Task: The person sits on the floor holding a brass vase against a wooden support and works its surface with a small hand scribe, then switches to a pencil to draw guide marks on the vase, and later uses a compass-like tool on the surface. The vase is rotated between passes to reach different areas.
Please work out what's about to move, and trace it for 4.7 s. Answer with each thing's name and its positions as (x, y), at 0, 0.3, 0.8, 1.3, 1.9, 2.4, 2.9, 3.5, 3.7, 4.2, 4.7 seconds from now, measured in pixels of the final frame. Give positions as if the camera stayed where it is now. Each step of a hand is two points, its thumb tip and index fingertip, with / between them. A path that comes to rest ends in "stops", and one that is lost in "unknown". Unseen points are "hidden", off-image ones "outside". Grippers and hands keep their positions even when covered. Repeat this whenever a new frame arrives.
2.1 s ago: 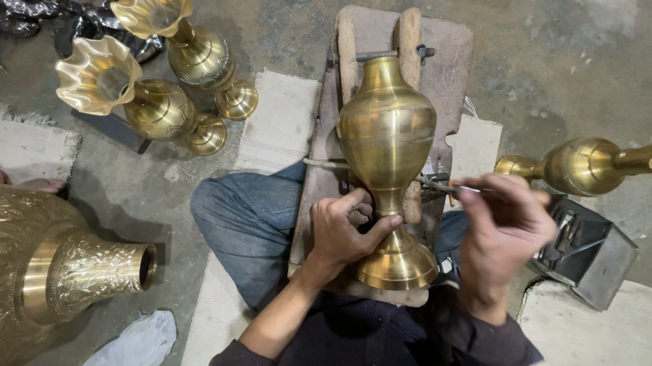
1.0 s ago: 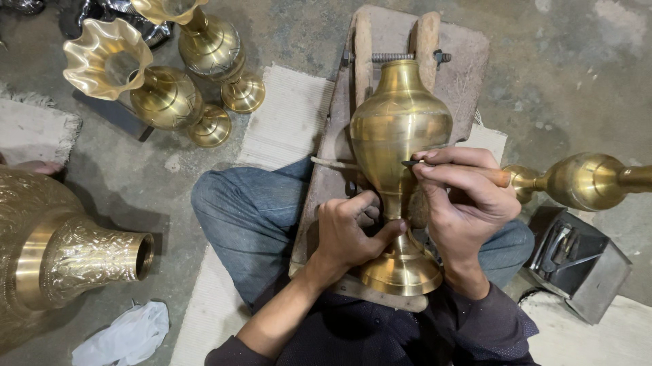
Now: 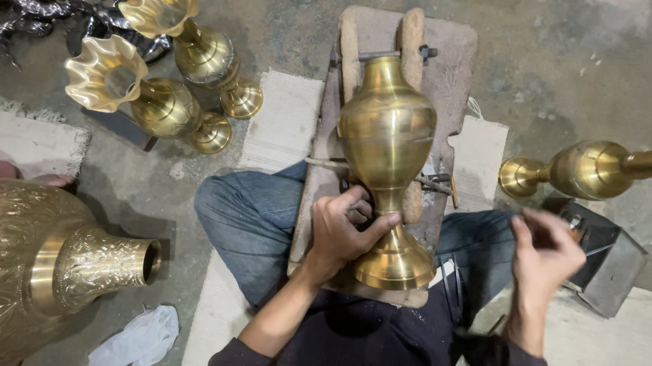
wooden-handled scribe: (574, 228) (533, 307) (500, 304) hidden hidden hidden hidden hidden hidden hidden hidden
black metal divider compass: (452, 292) (452, 292) (452, 292) (452, 292) (449, 286) (451, 283) (458, 282) (515, 218) (491, 209) (458, 223) (456, 221)
left hand: (399, 215)/(375, 210) (401, 216)/(374, 210) (400, 217)/(378, 213) (392, 223)/(375, 211) (396, 222)/(381, 209) (394, 200)/(351, 168) (430, 180)/(383, 102) (433, 174)/(380, 105) (426, 187)/(375, 107) (421, 187)/(373, 116) (427, 187)/(372, 119)
right hand: (516, 217)/(524, 210) (507, 291)/(518, 284) (481, 294)/(493, 285) (487, 301)/(501, 295) (448, 301)/(469, 287) (442, 300)/(466, 277) (460, 292)/(457, 271) (499, 225)/(531, 200) (482, 215)/(502, 188) (456, 230)/(472, 210) (455, 231)/(467, 210)

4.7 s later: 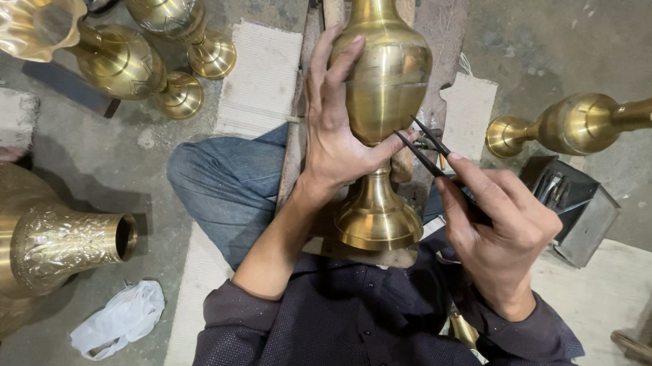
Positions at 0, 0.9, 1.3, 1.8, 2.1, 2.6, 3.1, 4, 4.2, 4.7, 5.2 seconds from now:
plain brass vase: (381, 114) (379, 114) (379, 114) (379, 114) (379, 113) (378, 110) (378, 112) (362, 113) (363, 112) (364, 111) (372, 110)
black metal divider compass: (444, 171) (441, 151) (442, 141) (442, 144) (454, 127) (453, 126) (434, 121) (392, 124) (392, 123) (405, 115) (446, 124)
left hand: (414, 134)/(352, 46) (413, 133)/(353, 48) (409, 134)/(355, 48) (413, 133)/(352, 46) (410, 123)/(353, 42) (412, 118)/(352, 41) (412, 125)/(351, 42) (396, 136)/(339, 45) (397, 137)/(341, 46) (394, 146)/(341, 43) (389, 145)/(344, 42)
right hand: (444, 178)/(458, 152) (440, 173)/(443, 137) (443, 164)/(444, 130) (444, 167)/(449, 134) (454, 152)/(462, 109) (450, 150)/(461, 109) (450, 146)/(448, 113) (403, 155)/(379, 120) (402, 159)/(380, 127) (423, 163)/(413, 123) (444, 148)/(449, 109)

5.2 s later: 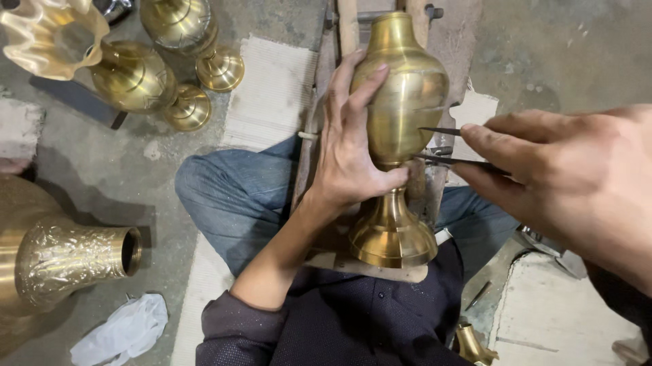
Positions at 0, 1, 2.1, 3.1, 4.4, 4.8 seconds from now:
plain brass vase: (396, 135) (383, 138) stops
black metal divider compass: (467, 148) (397, 150) (446, 162) (449, 138) (581, 141) (444, 169)
left hand: (409, 166)/(375, 73) (403, 174)/(347, 78) (405, 172)/(354, 78) (409, 169)/(379, 72) (412, 169)/(371, 81) (415, 166)/(376, 75)
right hand: (469, 174)/(473, 136) (441, 199)/(408, 143) (439, 182)/(434, 135) (489, 169)/(441, 145) (535, 152)/(547, 115) (435, 161)/(437, 143)

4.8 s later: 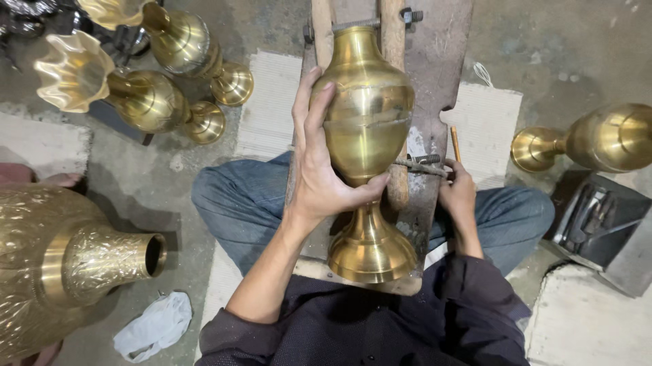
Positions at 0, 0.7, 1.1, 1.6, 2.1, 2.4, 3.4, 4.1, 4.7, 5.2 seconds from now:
plain brass vase: (364, 150) (367, 150) (371, 148) (369, 152) (369, 152) (369, 152) (369, 152) (369, 152) (369, 152) (379, 143)
orange pen: (455, 145) (455, 145) (458, 149) (552, 208) (488, 236) (484, 241) (419, 260) (454, 296) (538, 286) (451, 155)
orange pen cap: hidden hidden hidden (623, 190) (551, 227) (541, 234) (403, 214) (381, 279) (343, 244) (351, 239)
left hand: (388, 176)/(325, 90) (389, 171)/(323, 90) (395, 168)/(327, 84) (405, 242)/(389, 205) (412, 273)/(398, 248) (404, 277)/(391, 259) (379, 290)/(367, 228) (395, 300)/(388, 278) (359, 258)/(351, 252) (382, 287)/(346, 246)
right hand: (441, 165)/(442, 145) (461, 158)/(465, 148) (459, 155)/(465, 151) (506, 216)/(517, 209) (453, 248)/(450, 238) (444, 255)/(437, 246) (417, 297)/(422, 320) (407, 290)/(420, 270) (521, 280)/(506, 267) (389, 146)/(396, 134)

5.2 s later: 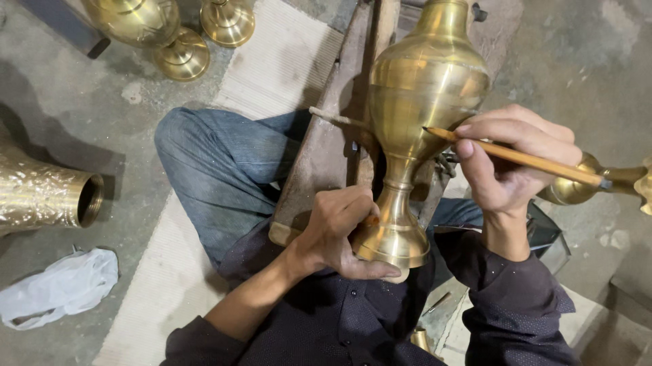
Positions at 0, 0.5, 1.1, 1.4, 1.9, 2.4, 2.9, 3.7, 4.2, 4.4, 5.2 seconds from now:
plain brass vase: (418, 130) (420, 128) (418, 131) (416, 133) (410, 134) (407, 136) (405, 137) (390, 135) (381, 135) (379, 135) (375, 133)
orange pen: (515, 157) (520, 150) (518, 154) (517, 157) (522, 161) (523, 162) (527, 161) (491, 174) (490, 182) (491, 183) (475, 183)
orange pen cap: (373, 220) (376, 219) (374, 221) (371, 222) (367, 221) (365, 221) (364, 222) (352, 221) (344, 225) stops
left hand: (399, 270)/(365, 226) (402, 269)/(368, 224) (401, 268)/(371, 226) (396, 269)/(369, 224) (394, 268)/(363, 224) (391, 270)/(360, 222) (392, 269)/(362, 220) (380, 271)/(347, 221) (367, 268)/(336, 225) stops
right hand: (465, 134)/(470, 124) (465, 127)/(469, 119) (459, 129)/(463, 123) (458, 136)/(460, 129) (460, 140)/(464, 135) (465, 146)/(466, 139) (468, 149)/(466, 145) (482, 164)/(478, 149) (464, 163)/(467, 156) (465, 160)/(465, 155) (448, 156)/(452, 152)

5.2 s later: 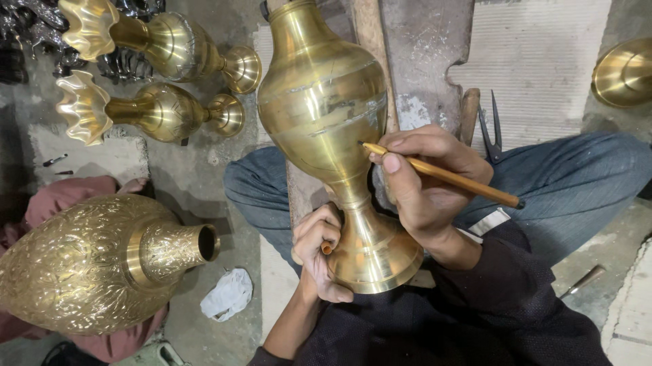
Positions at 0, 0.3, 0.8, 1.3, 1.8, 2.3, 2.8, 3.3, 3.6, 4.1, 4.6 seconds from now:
plain brass vase: (334, 144) (337, 144) (339, 143) (340, 143) (343, 141) (344, 140) (346, 140) (347, 140) (347, 140) (349, 141) hidden
orange pen: (442, 175) (442, 173) (442, 174) (441, 180) (441, 180) (436, 185) (431, 192) (429, 193) (433, 188) (460, 105) (444, 106)
orange pen cap: (326, 248) (327, 247) (328, 246) (330, 245) (331, 242) (333, 242) (335, 242) (335, 240) (336, 237) (336, 235) hidden
left hand: (348, 296)/(331, 244) (349, 296)/(331, 243) (349, 295)/(332, 244) (350, 292)/(335, 241) (350, 290)/(335, 241) (350, 291)/(335, 240) (350, 290)/(337, 240) (354, 287)/(337, 236) (353, 285)/(340, 235) (353, 283)/(342, 230) unknown
right hand: (392, 154)/(395, 148) (391, 150)/(394, 144) (393, 151)/(396, 145) (391, 159)/(394, 155) (390, 156)/(393, 154) (383, 162)/(388, 158) (374, 169)/(379, 165) (370, 168)/(376, 164) (380, 168)/(383, 166) (404, 85)/(402, 83) (383, 83)/(382, 82)

